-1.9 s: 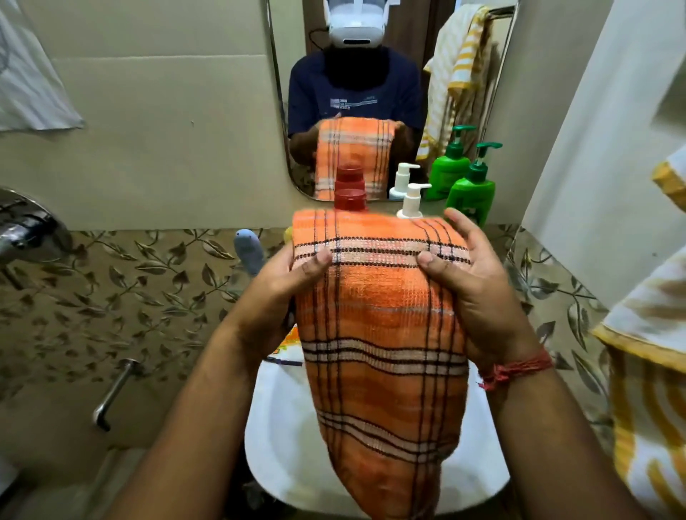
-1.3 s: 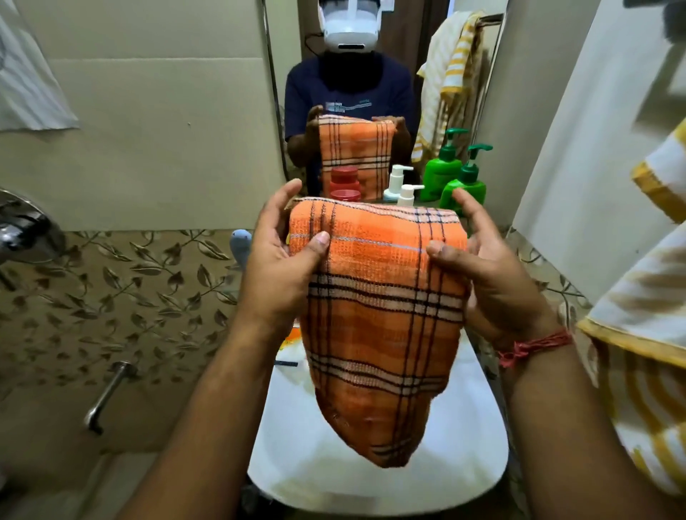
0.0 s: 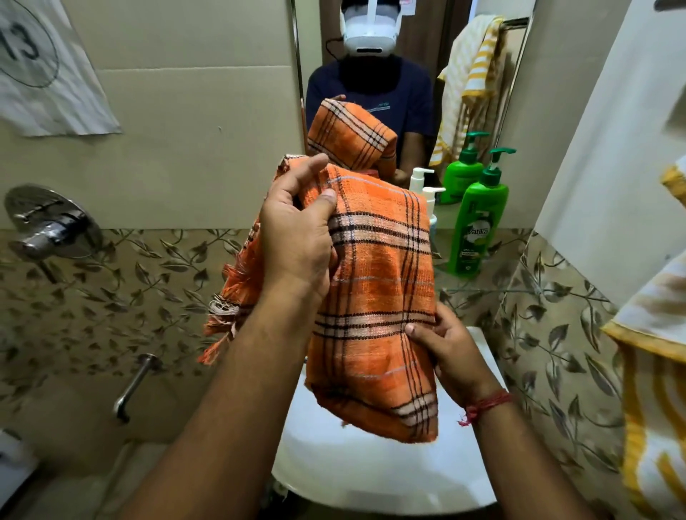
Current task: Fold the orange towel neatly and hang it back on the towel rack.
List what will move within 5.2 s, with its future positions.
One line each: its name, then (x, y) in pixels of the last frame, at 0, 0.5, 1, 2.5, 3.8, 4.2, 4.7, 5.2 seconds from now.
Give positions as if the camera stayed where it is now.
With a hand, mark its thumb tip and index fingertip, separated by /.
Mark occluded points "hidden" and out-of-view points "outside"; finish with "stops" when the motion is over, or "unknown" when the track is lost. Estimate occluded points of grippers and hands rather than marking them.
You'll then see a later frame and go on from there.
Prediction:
orange plaid towel: (364, 300) (360, 264) (343, 265) (362, 310) (388, 326) (389, 304) (388, 319) (413, 313)
left hand: (333, 195)/(325, 158) (338, 185)/(296, 148) (312, 173)/(262, 145) (306, 192)/(301, 151) (341, 241)/(341, 200) (340, 247)/(343, 195) (335, 240)/(351, 217) (354, 200)/(347, 183)
right hand: (403, 326)/(405, 302) (317, 375)/(339, 369) (352, 366)/(346, 370) (470, 224)/(436, 225) (421, 260)/(435, 198) (425, 254)/(448, 193) (435, 260)/(442, 220) (450, 218)/(479, 203)

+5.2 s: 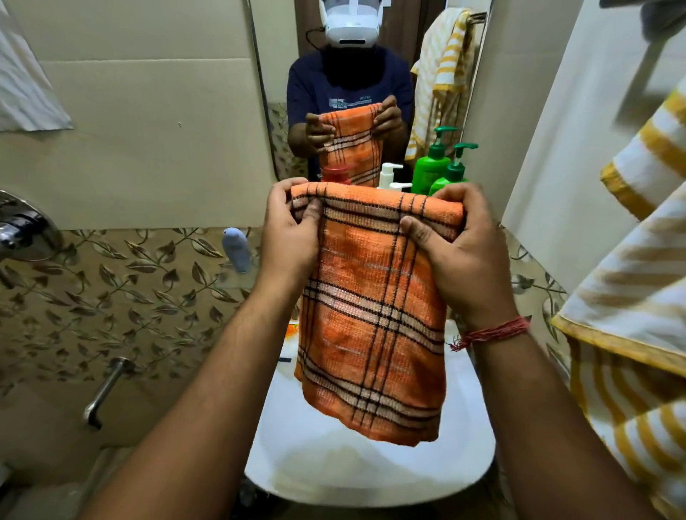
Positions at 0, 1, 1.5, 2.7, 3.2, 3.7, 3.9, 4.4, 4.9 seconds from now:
orange plaid towel: (373, 311) (536, 116) (672, 79) (661, 127) (654, 123) (655, 127) (651, 126) (662, 77) (662, 77)
yellow and white striped towel: (632, 327) (632, 327) (632, 327) (632, 327) (632, 327) outside outside outside hidden
left hand: (314, 198)/(306, 180) outside outside outside outside outside outside outside unknown
right hand: (404, 215)/(432, 201) outside outside (641, 26)/outside outside outside outside outside unknown

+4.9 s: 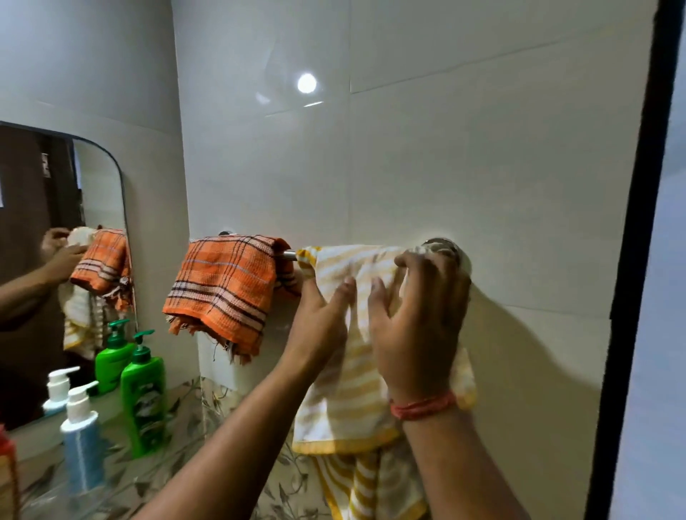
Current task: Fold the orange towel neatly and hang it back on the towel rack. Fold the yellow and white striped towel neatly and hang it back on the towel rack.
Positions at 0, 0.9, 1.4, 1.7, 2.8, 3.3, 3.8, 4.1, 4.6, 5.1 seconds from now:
yellow and white striped towel: (359, 375) (399, 377) (414, 433) (397, 445) outside outside outside outside outside outside
left hand: (347, 273)/(336, 264) (370, 321)/(320, 313) (369, 403)/(363, 373) (360, 432)/(334, 420) outside/(198, 514) outside outside outside outside (142, 516)/outside
right hand: (383, 277)/(404, 262) (341, 414)/(333, 386) (377, 360)/(385, 331) (369, 400)/(367, 350) (256, 497)/(247, 487) outside outside outside (176, 459)/(169, 476) (159, 504)/(153, 519)

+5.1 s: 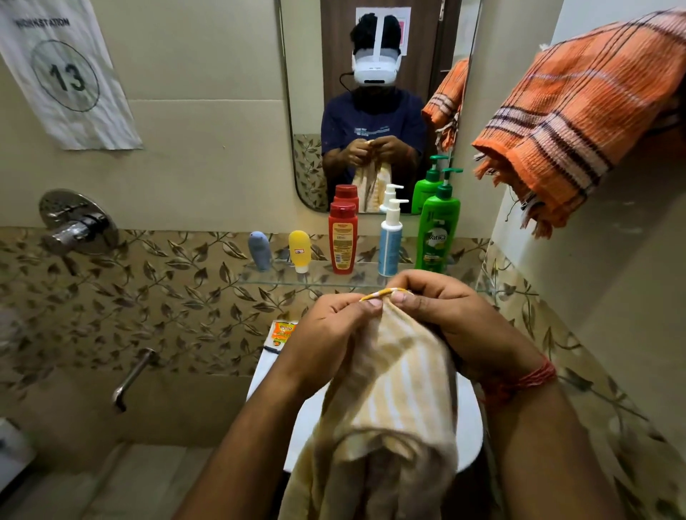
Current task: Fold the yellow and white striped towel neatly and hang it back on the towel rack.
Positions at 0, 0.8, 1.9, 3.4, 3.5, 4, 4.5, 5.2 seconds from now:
yellow and white striped towel: (386, 413) (395, 423) (389, 388) (348, 342) (340, 345) (336, 339) (328, 322) (342, 336)
left hand: (378, 295)/(389, 323) (375, 329)/(388, 313) (335, 324)/(346, 326) (341, 233)/(350, 243) (324, 229)/(329, 244) (275, 236)/(272, 222) (282, 238)/(274, 252) (283, 237)/(288, 238)
right hand: (392, 296)/(384, 303) (364, 338)/(356, 314) (386, 294)/(378, 265) (342, 229)/(341, 245) (342, 237)/(342, 246) (354, 251)/(334, 253) (367, 270)/(375, 281) (382, 273)/(396, 293)

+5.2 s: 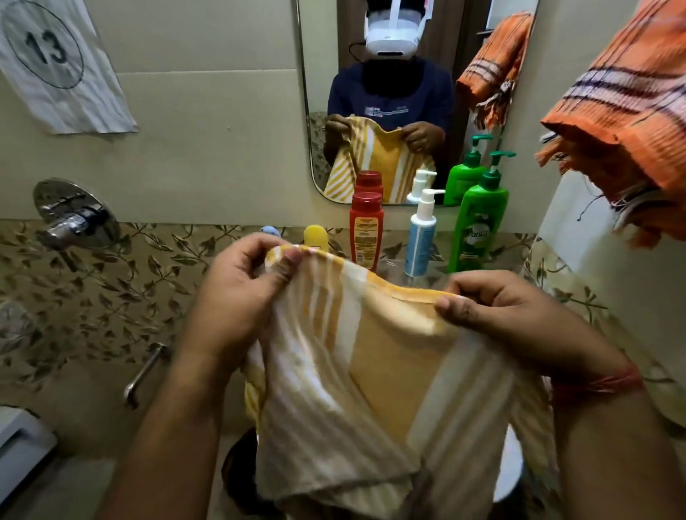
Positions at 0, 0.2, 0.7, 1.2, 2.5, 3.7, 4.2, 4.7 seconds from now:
yellow and white striped towel: (381, 386) (386, 426) (373, 378) (356, 400) (344, 411) (296, 430) (265, 432) (258, 447)
left hand: (301, 250)/(306, 250) (400, 326)/(404, 284) (275, 222)/(285, 243) (365, 241)/(366, 241) (313, 297)/(317, 283) (295, 315)/(300, 293) (280, 311)/(287, 307) (219, 300)/(232, 299)
right hand: (433, 301)/(451, 325) (379, 300)/(393, 322) (444, 323)/(448, 331) (396, 319)/(378, 310) (338, 299)/(334, 301) (301, 303)/(301, 292) (283, 305)/(284, 308) (273, 389)/(291, 399)

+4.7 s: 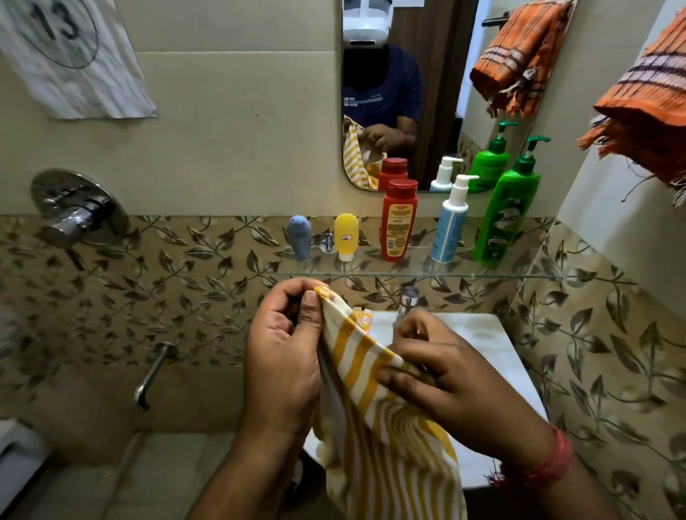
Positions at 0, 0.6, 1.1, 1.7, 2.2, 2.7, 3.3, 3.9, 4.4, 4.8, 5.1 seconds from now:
yellow and white striped towel: (375, 429) (392, 491) (447, 512) (426, 493) (392, 458) (375, 419) (383, 405) (373, 419) (398, 428) (431, 455) (449, 460)
left hand: (310, 287)/(325, 285) (306, 274)/(328, 272) (336, 279)/(361, 273) (371, 269)/(397, 269) (327, 243)/(350, 231) (294, 265)/(330, 256) (262, 279)/(300, 256) (293, 275)/(322, 245) (391, 269)/(390, 257) (436, 355)/(439, 334) (449, 377)/(460, 336)
right hand: (377, 372)/(387, 382) (382, 489)/(408, 482) (452, 453)/(439, 468) (413, 376)/(402, 381) (387, 408)/(365, 411) (404, 392)/(405, 404) (420, 346)/(420, 367) (401, 409)/(414, 418) (406, 362)/(398, 369) (421, 380)/(407, 378) (442, 402)/(445, 401)

